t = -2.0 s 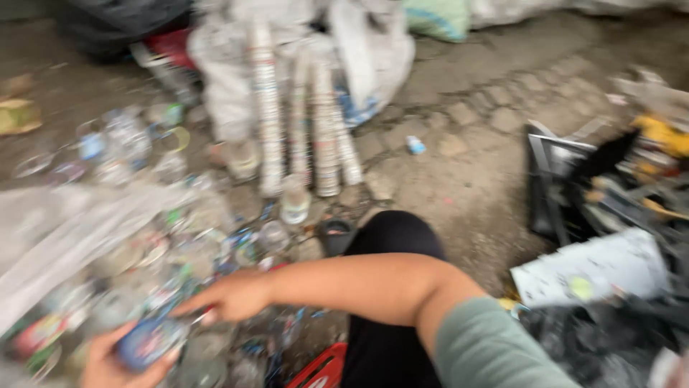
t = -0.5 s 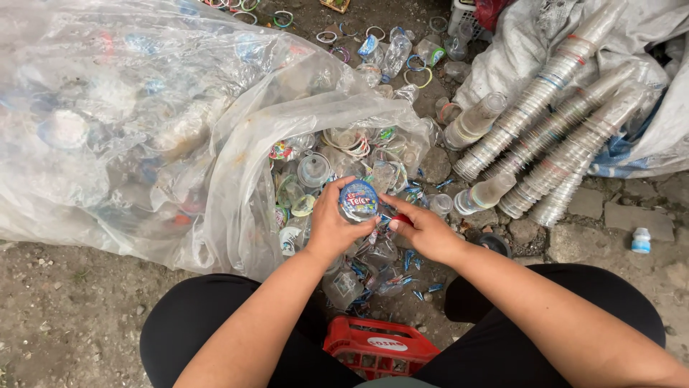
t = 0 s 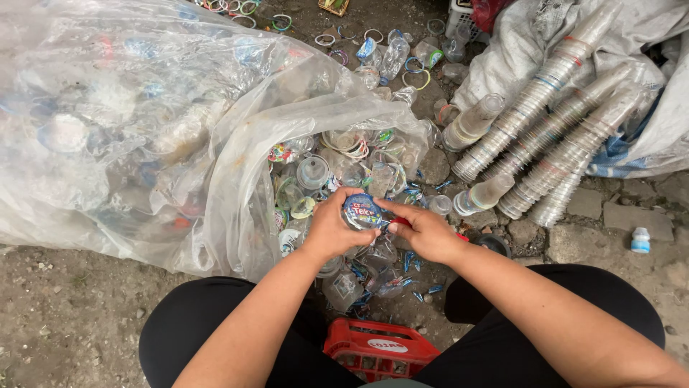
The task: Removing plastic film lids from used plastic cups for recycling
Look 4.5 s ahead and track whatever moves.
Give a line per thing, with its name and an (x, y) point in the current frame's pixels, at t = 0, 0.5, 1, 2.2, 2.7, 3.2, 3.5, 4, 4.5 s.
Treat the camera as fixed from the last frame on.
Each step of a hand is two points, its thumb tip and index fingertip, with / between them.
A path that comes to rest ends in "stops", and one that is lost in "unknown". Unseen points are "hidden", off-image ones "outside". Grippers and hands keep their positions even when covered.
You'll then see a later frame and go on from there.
clear plastic cup with blue rim: (362, 213) (356, 220) (368, 201) (362, 205) (364, 206) (362, 204) (355, 204) (356, 204) (365, 204)
blue printed film lid: (363, 211) (356, 215) (376, 196) (364, 202) (367, 202) (365, 203) (370, 213) (366, 214) (372, 205)
left hand: (375, 237)/(361, 195) (356, 241)/(363, 204) (370, 217)/(355, 207) (349, 209)/(347, 206) (351, 211)/(352, 207) (357, 217)/(349, 195) (345, 216)/(343, 194) (349, 218)/(347, 198) (364, 213)/(348, 206)

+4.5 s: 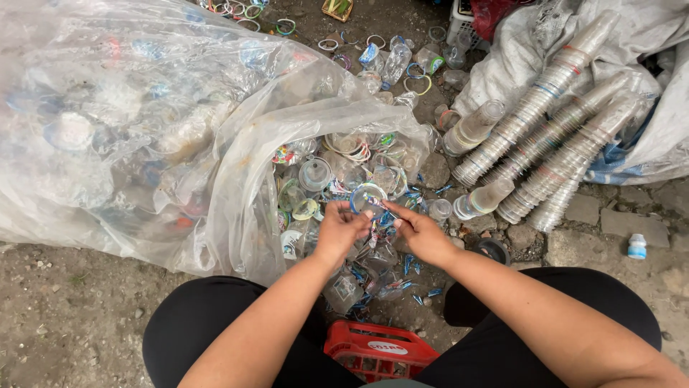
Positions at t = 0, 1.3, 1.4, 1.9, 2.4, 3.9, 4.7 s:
clear plastic cup with blue rim: (368, 203) (360, 208) (362, 211) (362, 208) (367, 203) (381, 211) (384, 209)
red-handled utility knife: (401, 220) (400, 234) (400, 233) (395, 222) (429, 195) (428, 201) (419, 200)
blue printed film lid: (375, 204) (364, 213) (367, 219) (374, 198) (413, 185) hidden hidden
left hand: (367, 212)/(351, 205) (349, 215)/(342, 196) (353, 220)/(347, 200) (357, 217)/(350, 200) (355, 212)/(352, 190) (379, 232)/(364, 201) (380, 222)/(366, 201)
right hand: (400, 223)/(386, 204) (393, 237)/(385, 201) (394, 237)/(383, 204) (390, 223)/(376, 205) (424, 191)/(423, 178) (401, 212)/(404, 195) (394, 215)/(400, 197)

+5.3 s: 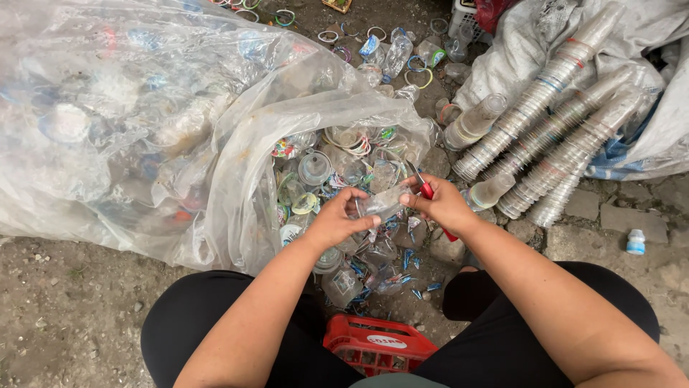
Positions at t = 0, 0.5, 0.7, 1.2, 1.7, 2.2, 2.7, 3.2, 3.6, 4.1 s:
clear plastic cup with blue rim: (381, 204) (382, 215) (386, 209) (385, 183) (357, 185) (367, 211) (363, 212) (362, 223) (362, 228) (375, 224)
red-handled utility knife: (428, 193) (416, 200) (427, 192) (423, 236) (418, 224) (414, 211) (410, 216) (401, 216) (396, 214) (433, 209)
left hand: (379, 224)/(367, 201) (387, 236)/(380, 213) (382, 227)/(372, 192) (381, 207)/(369, 208) (374, 201)/(346, 175) (368, 198)/(354, 191) (372, 201)/(354, 186) (368, 203)/(365, 199) (366, 205)/(362, 205) (371, 202)/(367, 201)
right hand: (404, 200)/(406, 187) (394, 219)/(395, 201) (403, 205)/(405, 190) (400, 200)/(407, 198) (411, 190)/(398, 189) (401, 204)/(390, 178) (404, 203)/(388, 187) (398, 211)/(379, 199) (393, 215)/(377, 202) (420, 189)/(413, 176)

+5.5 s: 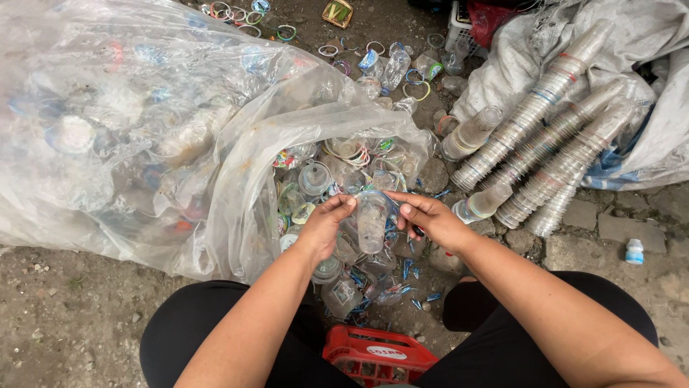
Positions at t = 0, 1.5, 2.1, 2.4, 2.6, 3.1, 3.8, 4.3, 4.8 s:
clear plastic cup with blue rim: (371, 222) (370, 229) (371, 227) (370, 228) (369, 227) (369, 238) (366, 232) stops
red-handled utility knife: (417, 226) (435, 225) (425, 230) (423, 231) (423, 230) (413, 229) (434, 227) (417, 234) (420, 235)
right hand: (405, 206)/(389, 192) (416, 195)/(408, 180) (406, 206)/(390, 192) (405, 208)/(389, 195) (406, 206)/(390, 195) (401, 214)/(385, 201) (415, 197)/(407, 189) (401, 214)/(384, 203) (402, 214)/(385, 204)

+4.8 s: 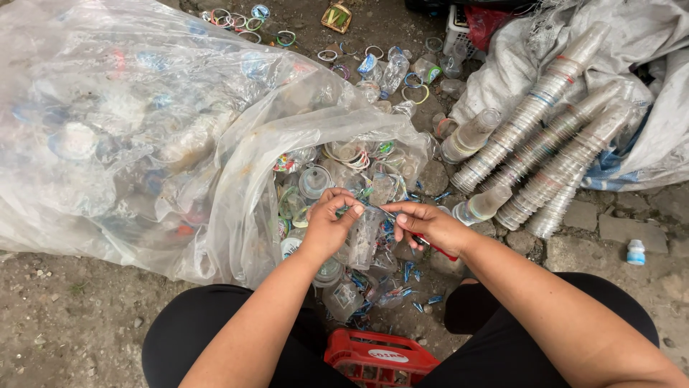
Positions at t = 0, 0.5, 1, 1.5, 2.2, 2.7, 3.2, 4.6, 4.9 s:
red-handled utility knife: (420, 237) (417, 225) (412, 233) (403, 224) (415, 232) (421, 234) (412, 230) (410, 231) (441, 228)
left hand: (361, 208)/(361, 207) (367, 211)/(365, 210) (369, 216)/(363, 217) (370, 216)/(365, 219) (356, 206)/(358, 207) (358, 205)/(358, 205) (369, 215)/(367, 214) (371, 218)/(367, 217) (365, 212)/(363, 212)
right hand: (401, 217)/(385, 207) (405, 206)/(395, 193) (398, 219)/(382, 206) (396, 219)/(381, 208) (400, 212)/(386, 196) (404, 209)/(388, 198) (400, 213)/(388, 201) (398, 214)/(385, 204) (420, 193)/(415, 185)

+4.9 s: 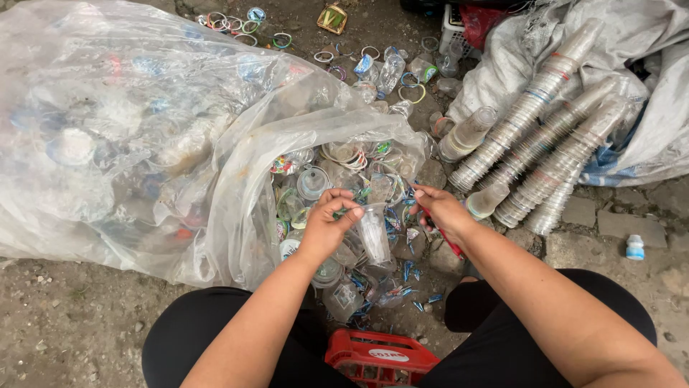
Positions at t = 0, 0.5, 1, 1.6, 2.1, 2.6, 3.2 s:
clear plastic cup with blue rim: (372, 234) (370, 229) (371, 232) (358, 211) (370, 221) (360, 214) (387, 190)
red-handled utility knife: (438, 226) (422, 229) (429, 220) (428, 221) (424, 205) (402, 214) (427, 195)
left hand: (362, 212)/(359, 212) (355, 206)/(355, 207) (362, 211)/(361, 210) (358, 208)/(354, 208) (353, 204)/(349, 205) (334, 209)/(335, 209) (343, 206)/(339, 205)
right hand: (417, 192)/(412, 184) (401, 206)/(386, 196) (408, 198)/(399, 190) (411, 189)/(402, 193) (403, 207)/(406, 201) (387, 228)/(389, 203) (406, 197)/(413, 179)

